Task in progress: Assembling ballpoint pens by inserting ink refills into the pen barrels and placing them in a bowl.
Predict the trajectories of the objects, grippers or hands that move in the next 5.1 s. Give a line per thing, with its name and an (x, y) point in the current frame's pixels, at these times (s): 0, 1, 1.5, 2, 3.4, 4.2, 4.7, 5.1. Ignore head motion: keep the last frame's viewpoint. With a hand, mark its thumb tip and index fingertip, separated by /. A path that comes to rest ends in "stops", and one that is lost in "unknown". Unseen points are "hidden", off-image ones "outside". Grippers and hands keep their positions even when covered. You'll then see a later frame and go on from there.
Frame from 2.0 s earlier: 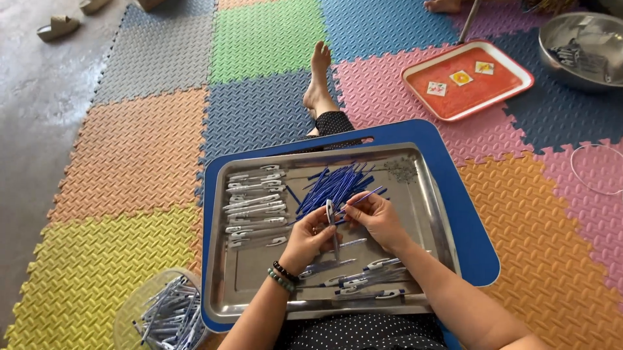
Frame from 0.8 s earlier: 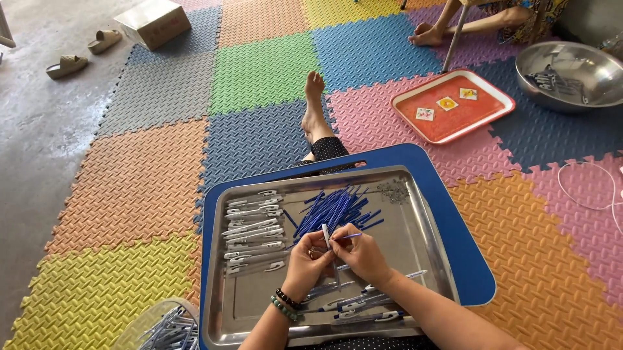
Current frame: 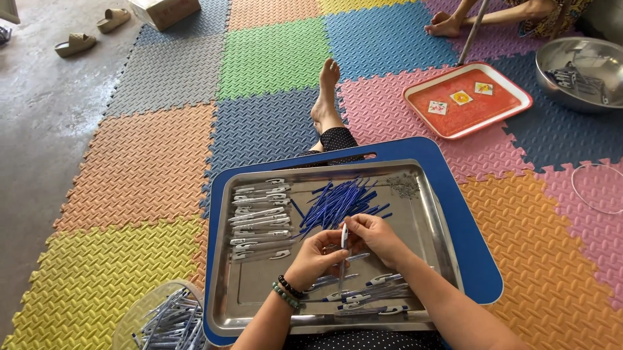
clear pen barrel with white clip: (344, 251) (347, 256) (350, 265) (343, 256) (282, 219) hidden hidden hidden
clear pen barrel with white clip: (352, 258) (352, 258) (352, 258) (352, 258) (352, 258) (352, 258) (339, 256) (348, 250)
blue ink refill: hidden hidden (369, 219) (353, 218) (418, 182) hidden hidden hidden
left hand: (345, 253)/(347, 237) (348, 259)/(354, 242) (351, 271)/(359, 234) (346, 259)/(350, 225) (287, 223)/(286, 209) (285, 236)/(275, 213) (321, 267)/(321, 258) (334, 257)/(333, 248)
right hand: (347, 219)/(340, 230) (357, 222)/(352, 225) (384, 197)/(371, 194) (364, 213)/(365, 202) (415, 181)/(415, 180) (318, 204)/(319, 191) (369, 237)/(374, 227) (354, 215)/(352, 210)

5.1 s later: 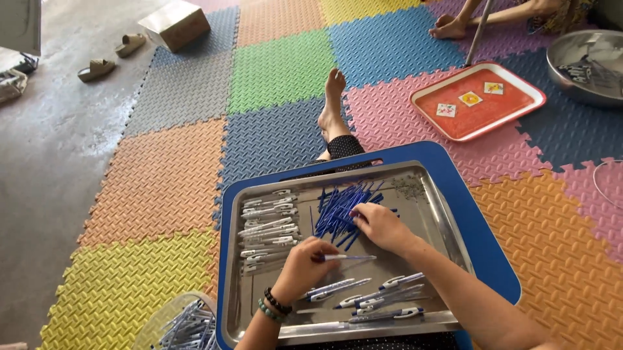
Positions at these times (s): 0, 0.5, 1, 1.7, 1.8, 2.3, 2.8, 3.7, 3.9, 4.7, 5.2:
clear pen barrel with white clip: (345, 257) (339, 250) (336, 244) (341, 247) (341, 247) (341, 247) (339, 250) (350, 272) (350, 275) (342, 271) (328, 254)
blue ink refill: hidden (377, 205) (375, 216) (368, 232) (368, 232) (365, 241) (360, 227) (382, 219) (379, 221) (371, 220) (354, 240)
left hand: (338, 264)/(337, 256) (323, 227)/(327, 219) (339, 246)/(332, 223) (344, 253)/(339, 228) (344, 252)/(337, 228) (345, 250)/(337, 228) (342, 253)/(337, 231) (353, 279)/(358, 243) (353, 282)/(360, 244) (345, 259)/(349, 239) (331, 246)/(340, 243)
right hand: (357, 221)/(355, 216) (369, 213)/(367, 208) (359, 224)/(360, 222) (345, 244)/(347, 239) (346, 243)/(348, 238) (342, 247)/(346, 242) (349, 239)/(359, 220) (404, 191)/(397, 193) (397, 192)/(390, 195) (371, 215)/(370, 224) (353, 243)/(350, 241)

